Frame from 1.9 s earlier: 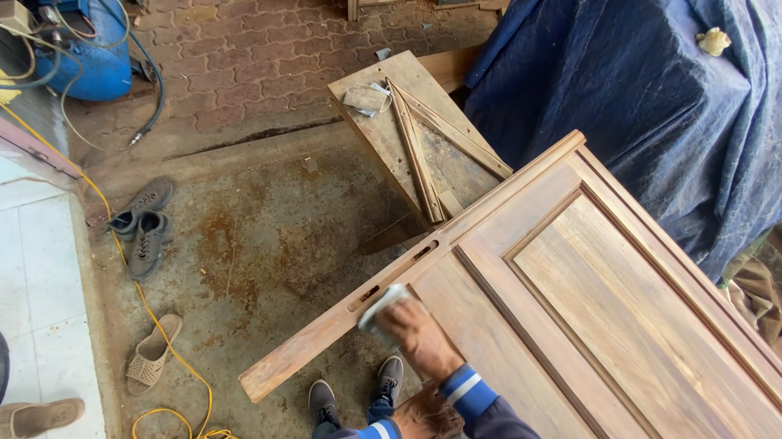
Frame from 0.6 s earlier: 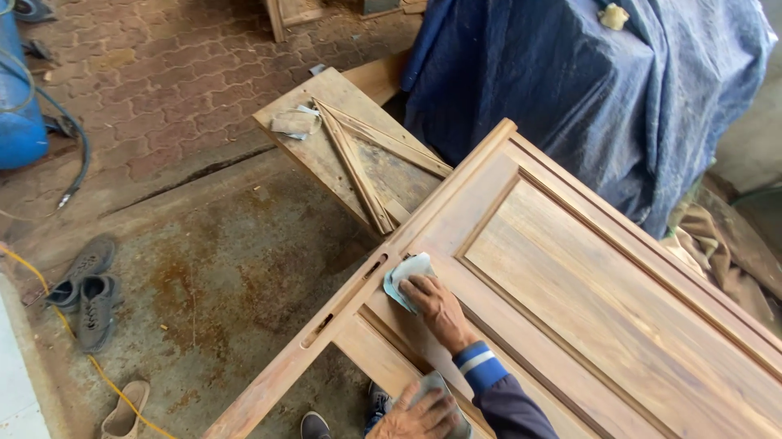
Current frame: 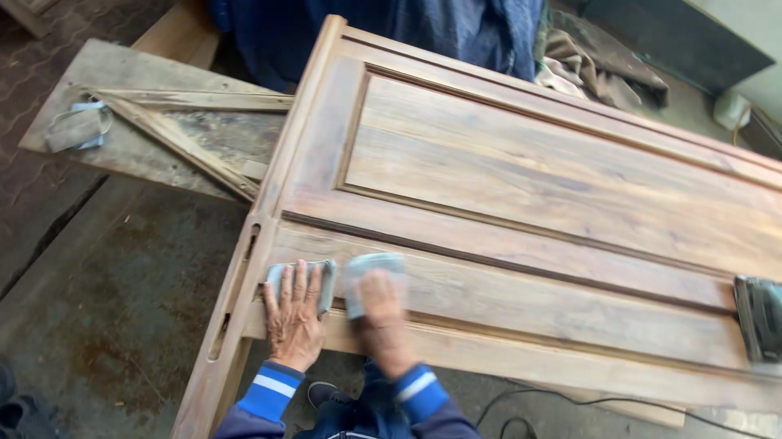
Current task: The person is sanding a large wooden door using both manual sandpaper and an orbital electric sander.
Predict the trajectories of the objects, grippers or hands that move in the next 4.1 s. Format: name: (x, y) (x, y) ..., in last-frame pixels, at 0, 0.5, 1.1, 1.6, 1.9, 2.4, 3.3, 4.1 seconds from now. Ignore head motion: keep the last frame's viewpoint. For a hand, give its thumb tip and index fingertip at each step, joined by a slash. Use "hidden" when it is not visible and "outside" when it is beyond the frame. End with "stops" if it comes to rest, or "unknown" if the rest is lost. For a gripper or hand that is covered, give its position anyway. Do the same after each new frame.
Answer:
folded pale blue sandpaper sheet: (374, 278) (459, 284) (301, 250) (294, 263) (334, 269) (361, 269) (441, 271) (616, 312)
folded gray sandpaper pad: (302, 285) (322, 300) (306, 327) (305, 335) (310, 331) (308, 332) (311, 277) (427, 286)
left hand: (328, 311)/(317, 263) (337, 328)/(336, 280) (321, 356)/(314, 309) (315, 362)/(311, 315) (319, 358)/(313, 312) (313, 354)/(309, 311) (341, 290)/(314, 250) (436, 308)/(443, 266)
right hand: (372, 314)/(360, 279) (446, 297)/(442, 283) (317, 277)/(294, 258) (313, 289)/(284, 273) (347, 296)/(323, 278) (368, 299)/(350, 274) (442, 295)/(433, 271) (623, 327)/(623, 305)

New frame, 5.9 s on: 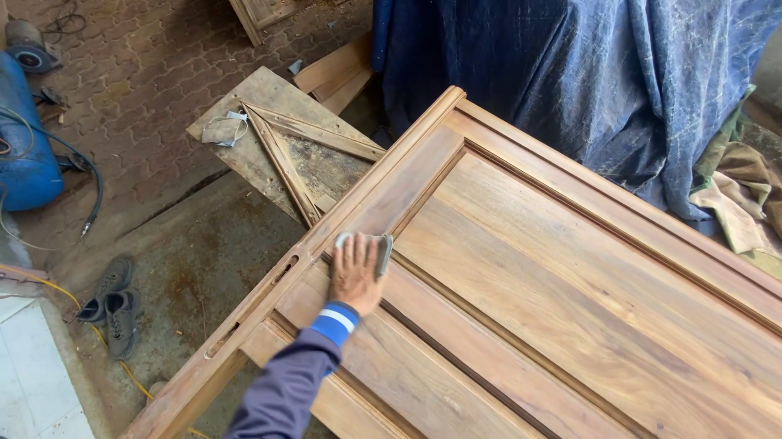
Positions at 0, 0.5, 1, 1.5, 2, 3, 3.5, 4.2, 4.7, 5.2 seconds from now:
folded gray sandpaper pad: (365, 251) (360, 245) (400, 276) (519, 413) (488, 372) outside outside outside outside outside
left hand: (395, 278)/(386, 247) (377, 267)/(379, 234) (407, 304)/(413, 271) (497, 423)/(520, 393) (479, 398)/(502, 367) outside outside outside outside outside

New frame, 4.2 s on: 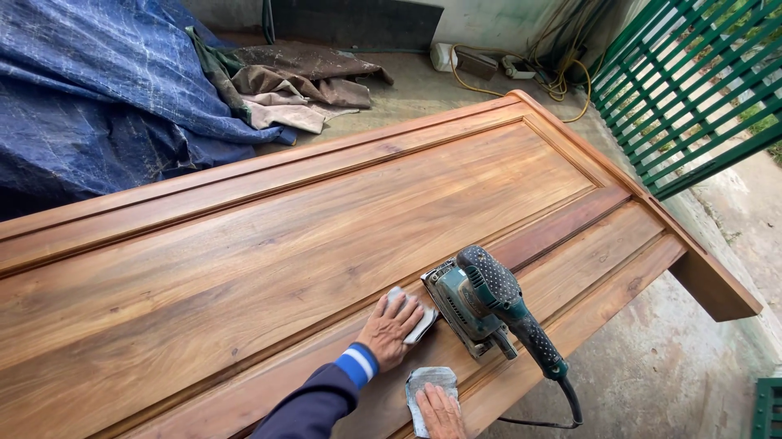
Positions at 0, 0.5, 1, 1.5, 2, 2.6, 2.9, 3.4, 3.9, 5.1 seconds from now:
folded pale blue sandpaper sheet: (431, 393) (436, 371) (323, 405) outside outside outside outside (450, 359) (451, 360) outside
folded gray sandpaper pad: (411, 315) outside outside outside outside outside outside (363, 411) (330, 438) outside
left hand: (410, 341)/(417, 307) outside outside outside outside outside outside outside/(374, 405) outside/(351, 422) outside
right hand: (424, 414)/(422, 390) (437, 396)/(426, 367) (326, 429)/(311, 409) outside outside outside outside (452, 388)/(442, 357) (453, 386)/(441, 357) outside

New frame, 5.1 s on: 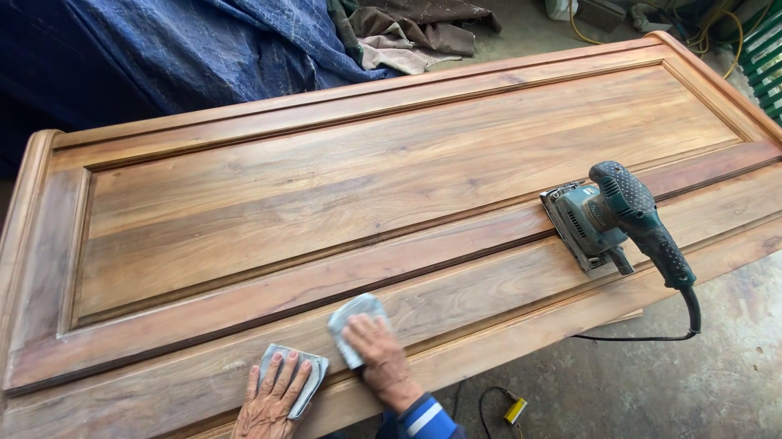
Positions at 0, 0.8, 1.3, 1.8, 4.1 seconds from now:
folded pale blue sandpaper sheet: (357, 324) (499, 329) (558, 330) (606, 309) (217, 329)
folded gray sandpaper pad: (293, 377) (268, 385) (289, 377) (442, 378) (137, 397)
left hand: (306, 399)/(305, 362) (299, 406)/(292, 365) (308, 398)/(301, 360) (416, 394)/(429, 368) (258, 356)/(256, 331)
right hand: (382, 340)/(359, 317) (486, 347)/(485, 325) (540, 343)/(537, 321) (568, 326)/(561, 306) (321, 299)/(302, 284)

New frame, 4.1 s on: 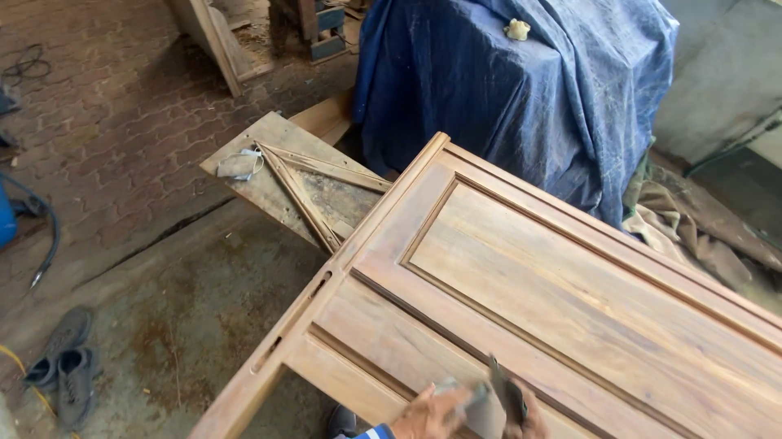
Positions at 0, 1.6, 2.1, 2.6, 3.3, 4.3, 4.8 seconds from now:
folded pale blue sandpaper sheet: (507, 390) (403, 222) hidden hidden (409, 229) stops
folded gray sandpaper pad: (466, 400) (402, 229) (403, 234) (407, 231) (414, 224) stops
left hand: (455, 408)/(463, 386) (395, 252)/(409, 221) (398, 252)/(410, 230) (433, 298)/(423, 265) outside outside outside

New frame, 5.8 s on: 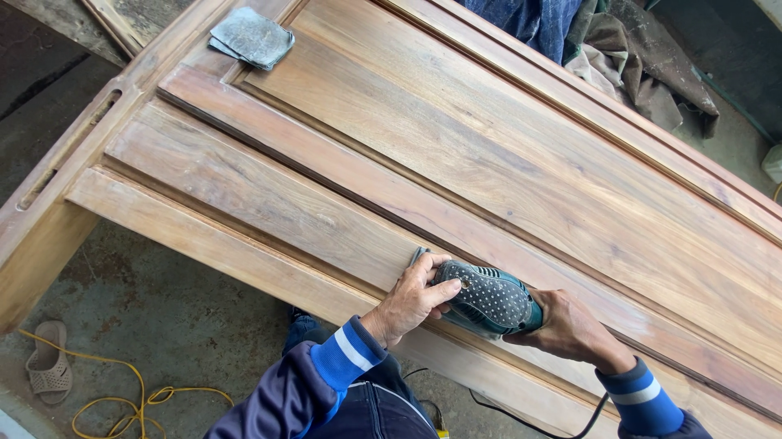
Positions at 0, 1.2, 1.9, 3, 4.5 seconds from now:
teal electric orbital sander: (479, 298) (334, 218) (231, 160) (371, 251) (675, 403)
left hand: (458, 283)/(453, 262) (285, 192)/(303, 178) (165, 118)/(193, 114) (319, 208)/(340, 206) (698, 398)/(645, 362)
right hand: (504, 340)/(507, 308) (366, 263)/(372, 238) (259, 203)/(272, 183) (400, 302)/(410, 268) outside/(686, 405)

